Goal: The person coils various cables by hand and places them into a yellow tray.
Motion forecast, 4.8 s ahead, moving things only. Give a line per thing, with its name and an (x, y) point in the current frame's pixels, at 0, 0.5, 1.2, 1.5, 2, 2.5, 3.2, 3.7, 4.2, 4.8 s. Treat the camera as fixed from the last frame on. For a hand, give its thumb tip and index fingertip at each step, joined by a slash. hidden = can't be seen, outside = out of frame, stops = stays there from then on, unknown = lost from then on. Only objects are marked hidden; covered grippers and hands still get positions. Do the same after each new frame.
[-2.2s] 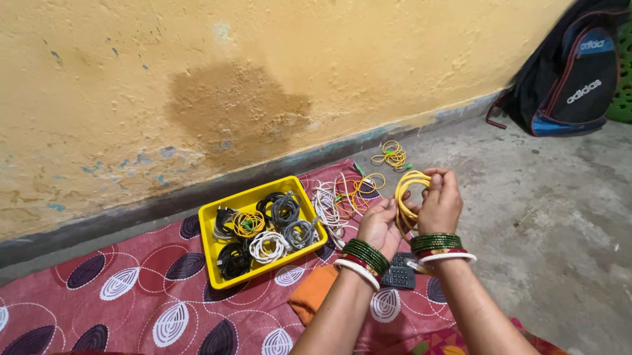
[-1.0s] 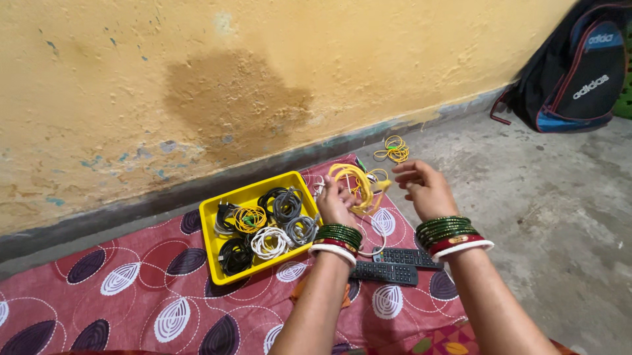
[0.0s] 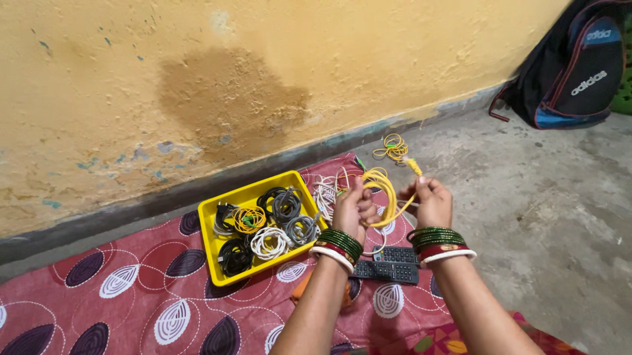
thick yellow ethernet cable: (380, 197) (391, 212) (384, 211) (379, 210) (368, 196) (354, 197) (376, 212) (362, 204) (361, 211) (367, 183)
left hand: (351, 177)/(362, 195) (378, 188)/(385, 207) (370, 189)/(367, 190) (370, 197)/(376, 193) (365, 195)/(361, 189) (349, 183)/(349, 186) (358, 190)/(371, 207) (351, 193)/(359, 203) (352, 186)/(352, 200) (359, 171)/(369, 180)
right hand: (421, 175)/(412, 184) (406, 192)/(396, 187) (406, 198)/(396, 198) (389, 198)/(383, 191) (375, 204)/(367, 171) (359, 198)/(352, 185) (383, 174)/(383, 176) (366, 192)/(364, 189) (362, 188)/(354, 198) (383, 163)/(377, 167)

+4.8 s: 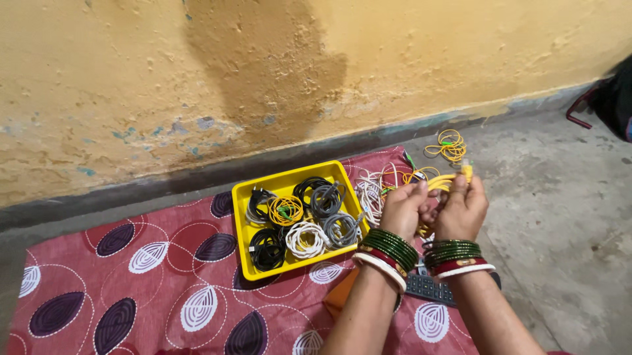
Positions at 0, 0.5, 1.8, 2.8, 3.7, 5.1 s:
thick yellow ethernet cable: (436, 197) (414, 202) (390, 215) (398, 209) (416, 208) (429, 226)
left hand: (427, 182)/(439, 194) (411, 177)/(420, 197) (368, 195)/(377, 209) (374, 197)/(389, 201) (400, 201)/(404, 200) (417, 196)/(419, 221)
right hand: (463, 176)/(453, 180) (426, 179)/(423, 187) (406, 205)/(397, 197) (415, 200)/(407, 193) (429, 207)/(421, 188) (443, 203)/(449, 201)

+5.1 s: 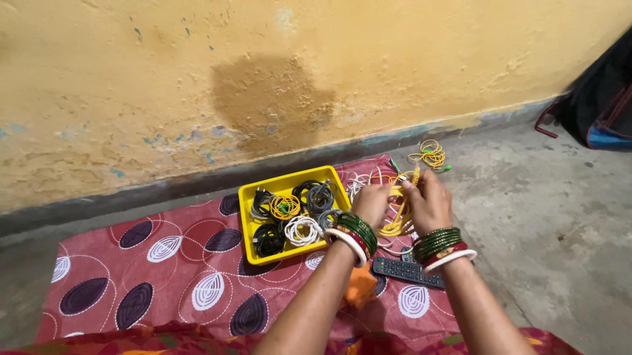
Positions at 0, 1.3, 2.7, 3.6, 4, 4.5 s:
thick yellow ethernet cable: (398, 205) (378, 197) (358, 180) (309, 189) (303, 182) (299, 181)
left hand: (389, 182)/(391, 203) (360, 179)/(367, 185) (354, 174)/(362, 182) (306, 195)/(307, 202) (305, 190)/(303, 193) (298, 192)/(296, 184)
right hand: (407, 185)/(412, 184) (398, 159)/(397, 166) (373, 168)/(368, 177) (326, 198)/(326, 196) (321, 192)/(324, 188) (313, 193)/(314, 188)

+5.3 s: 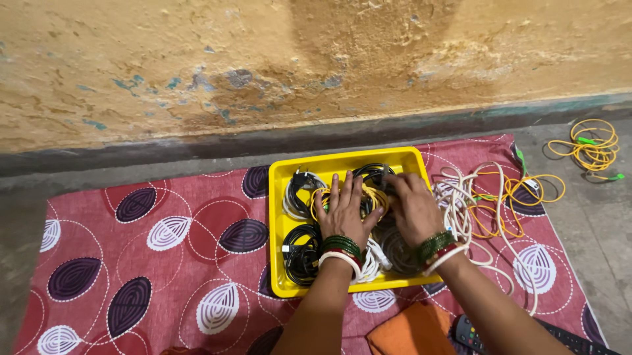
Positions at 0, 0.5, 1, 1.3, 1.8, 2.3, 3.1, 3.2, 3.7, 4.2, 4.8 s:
left hand: (383, 208)/(358, 175) (372, 204)/(359, 177) (385, 219)/(365, 179) (366, 266)/(366, 188) (359, 255)/(369, 191) (353, 266)/(366, 187) (359, 263)/(363, 181) (360, 260)/(363, 176) (371, 250)/(367, 170) (400, 229)/(410, 165) (453, 248)/(448, 193)
right hand: (394, 202)/(391, 179) (369, 241)/(378, 192) (364, 258)/(378, 192) (366, 260)/(374, 191) (362, 264)/(374, 194) (364, 266)/(367, 199) (368, 262)/(363, 196) (371, 261)/(364, 194) (376, 247)/(376, 183) (401, 220)/(412, 175) (526, 228)/(525, 216)

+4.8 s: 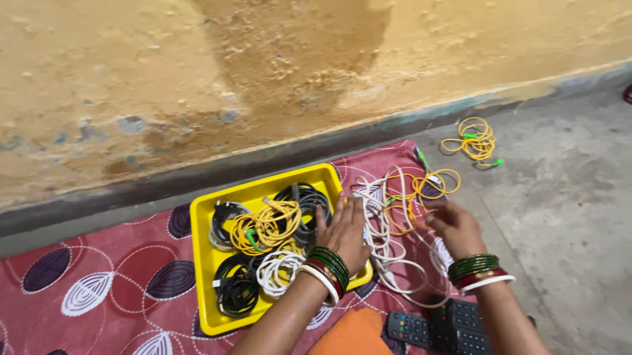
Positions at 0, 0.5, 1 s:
thin yellow cable with green connectors: (418, 195) (412, 197) (478, 181)
left hand: (366, 247)/(356, 198) (382, 257)/(374, 209) (391, 238)/(382, 198)
right hand: (431, 217)/(429, 207) (423, 233)/(409, 215) (488, 204)/(487, 191)

